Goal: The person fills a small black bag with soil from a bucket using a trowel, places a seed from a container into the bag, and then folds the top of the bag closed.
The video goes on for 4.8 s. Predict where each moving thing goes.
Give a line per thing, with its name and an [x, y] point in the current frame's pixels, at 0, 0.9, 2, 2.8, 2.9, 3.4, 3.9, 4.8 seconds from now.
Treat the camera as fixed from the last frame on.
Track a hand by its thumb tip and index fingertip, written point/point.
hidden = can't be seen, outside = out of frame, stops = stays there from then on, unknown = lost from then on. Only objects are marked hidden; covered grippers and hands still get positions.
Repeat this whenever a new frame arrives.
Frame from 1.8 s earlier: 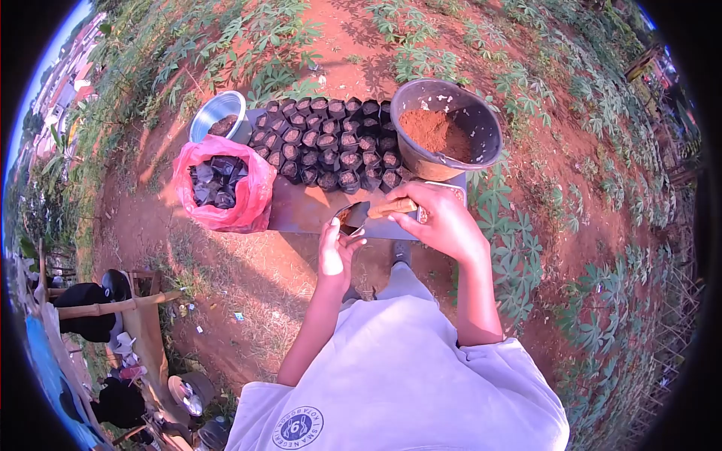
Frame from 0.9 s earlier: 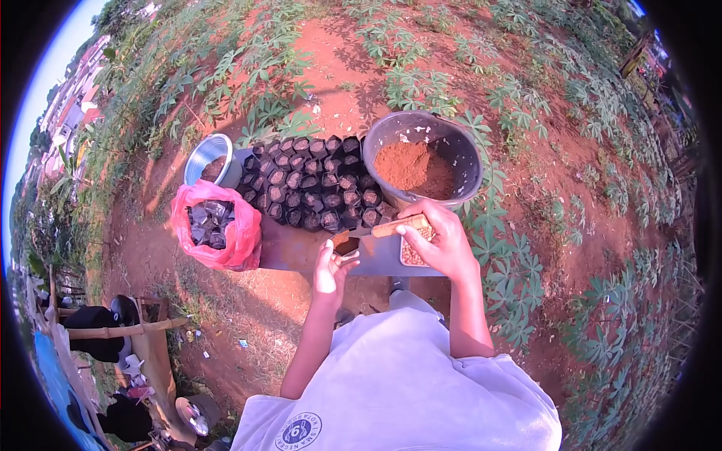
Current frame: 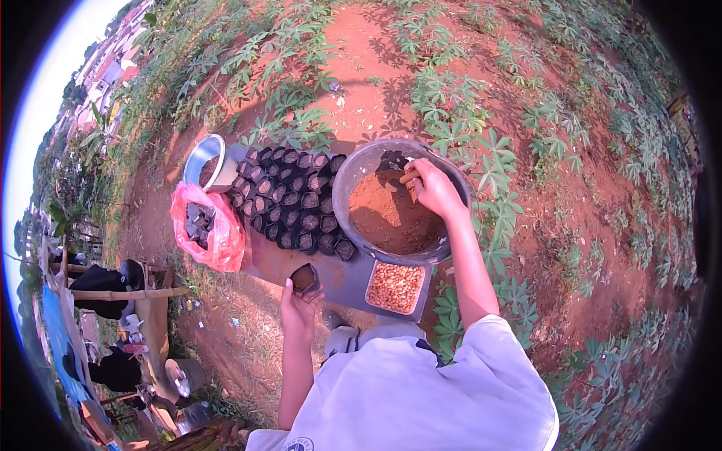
small black planting bag: [305, 278] [323, 260] [320, 238] [322, 235] [320, 235] [314, 238] [310, 240] [314, 229]
small trowel with wooden handle: [404, 179] [397, 182] [398, 187] [396, 198] [394, 199] [400, 199] [391, 200] [368, 195]
left hand: [287, 280]/[304, 276] [308, 258]/[322, 255] [306, 236]/[321, 233] [306, 232]/[324, 227] [305, 233]/[322, 228] [298, 236]/[314, 230] [294, 238]/[312, 231] [298, 226]/[312, 220]
right hand: [418, 181]/[412, 169] [412, 181]/[410, 171] [415, 178]/[416, 172] [411, 180]/[412, 179] [409, 182]/[410, 181] [414, 180]/[414, 181] [411, 183]/[409, 180] [402, 178]/[402, 172]

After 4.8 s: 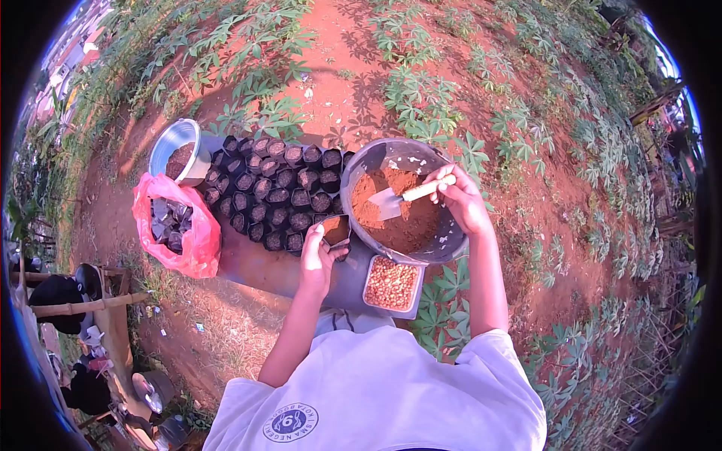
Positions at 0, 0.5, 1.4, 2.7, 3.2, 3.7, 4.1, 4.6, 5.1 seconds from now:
small black planting bag: [335, 231] [330, 241] [327, 243] [324, 241] [323, 247] [315, 244] [309, 244] [309, 251] [326, 257]
small trowel with wooden handle: [403, 197] [374, 218] [377, 217] [407, 188] [403, 197] [403, 211] [405, 217] [406, 206] [405, 204]
left hand: [318, 229]/[330, 221] [314, 236]/[326, 228] [306, 240]/[322, 237] [307, 239]/[319, 234] [306, 246]/[319, 240] [298, 243]/[311, 234] [292, 244]/[305, 235] [291, 253]/[303, 242] [306, 260]/[322, 250]
right hand: [440, 183]/[440, 176] [415, 201]/[413, 194] [418, 233]/[416, 218] [423, 186]/[426, 183] [419, 186]/[423, 185] [419, 188]/[420, 190] [418, 192]/[420, 195] [424, 187]/[425, 189] [429, 186]/[429, 187]

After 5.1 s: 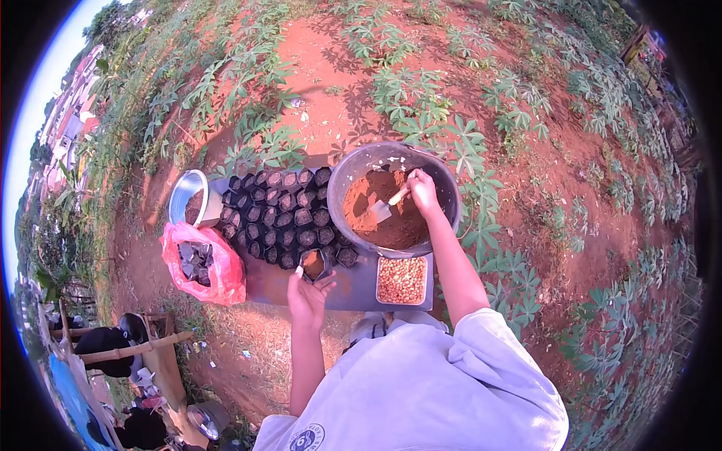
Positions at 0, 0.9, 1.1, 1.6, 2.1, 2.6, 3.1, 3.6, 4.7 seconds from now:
small black planting bag: [315, 264] [383, 264] [389, 265] [398, 265] [406, 262] [388, 269] [359, 272] [332, 249] [324, 237]
small trowel with wooden handle: [390, 203] [417, 230] [420, 237] [431, 259] [438, 257] [444, 248] [431, 215] [400, 214] [390, 201]
left hand: [296, 269]/[312, 258] [370, 267]/[373, 259] [376, 266]/[378, 259] [384, 266]/[390, 257] [391, 264]/[394, 258] [377, 274]/[385, 259] [339, 283]/[352, 264] [315, 252]/[328, 240] [306, 242]/[318, 230]
right hand: [409, 180]/[409, 181] [446, 204]/[447, 200] [446, 216]/[448, 209] [449, 252]/[451, 242] [455, 262]/[455, 254] [472, 248]/[477, 240] [456, 211]/[458, 201] [418, 217]/[421, 209] [404, 191]/[405, 185]

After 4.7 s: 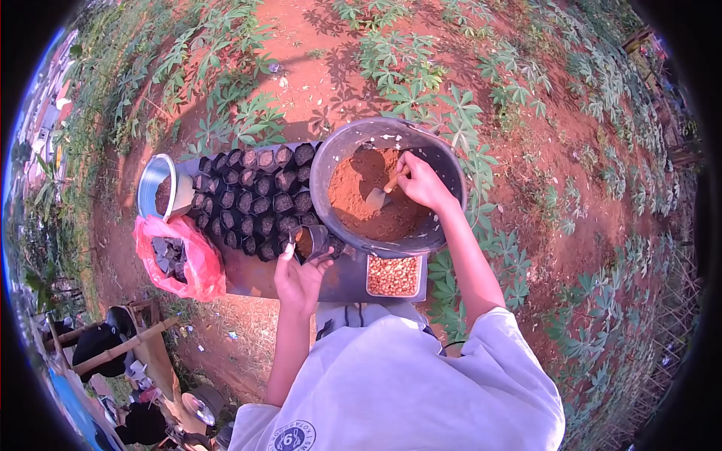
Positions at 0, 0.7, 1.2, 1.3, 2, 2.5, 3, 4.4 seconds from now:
small black planting bag: [309, 241] [329, 252] [343, 259] [343, 260] [331, 262] [313, 275] [313, 280] [357, 256]
small trowel with wooden handle: [386, 191] [381, 189] [381, 185] [380, 183] [380, 187] [383, 181] [383, 178] [390, 217]
right hand: [402, 179]/[403, 171] [390, 170]/[391, 165] [394, 164]/[395, 161] [392, 163]/[393, 161] [389, 167]/[390, 166] [394, 161]/[395, 159] [394, 159]/[396, 156] [432, 205]/[434, 199]

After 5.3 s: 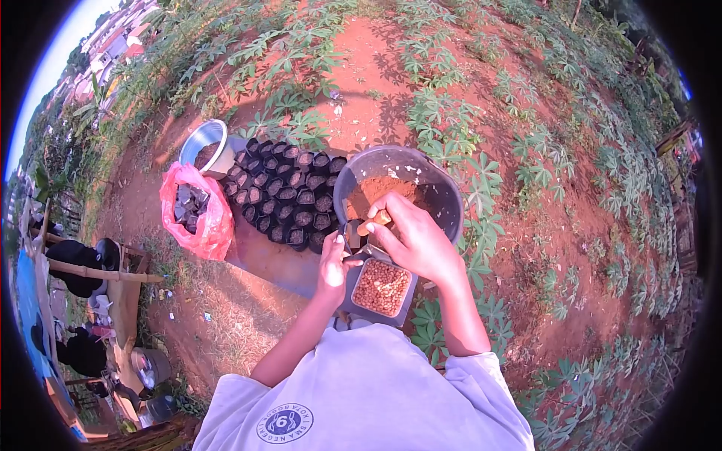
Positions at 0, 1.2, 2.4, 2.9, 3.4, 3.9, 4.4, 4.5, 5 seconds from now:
small black planting bag: [354, 237] [323, 244] [257, 259] [254, 257] [257, 254] [257, 254] [246, 246] [246, 247] [252, 250]
small trowel with wooden handle: [368, 227] [391, 215] [400, 227] stops
left hand: [338, 237]/[346, 230] [309, 240]/[321, 239] [251, 257]/[254, 252] [242, 250]/[248, 247] [241, 250]/[245, 249] [248, 247]/[246, 243] [241, 246]/[237, 245] stops
right hand: [375, 228]/[381, 214] [407, 214]/[410, 205] [256, 264]/[259, 271] [254, 254]/[257, 259] [260, 251]/[263, 256] [259, 255]/[264, 262] [245, 249]/[255, 257] [244, 247]/[254, 253] [251, 254]/[257, 257]

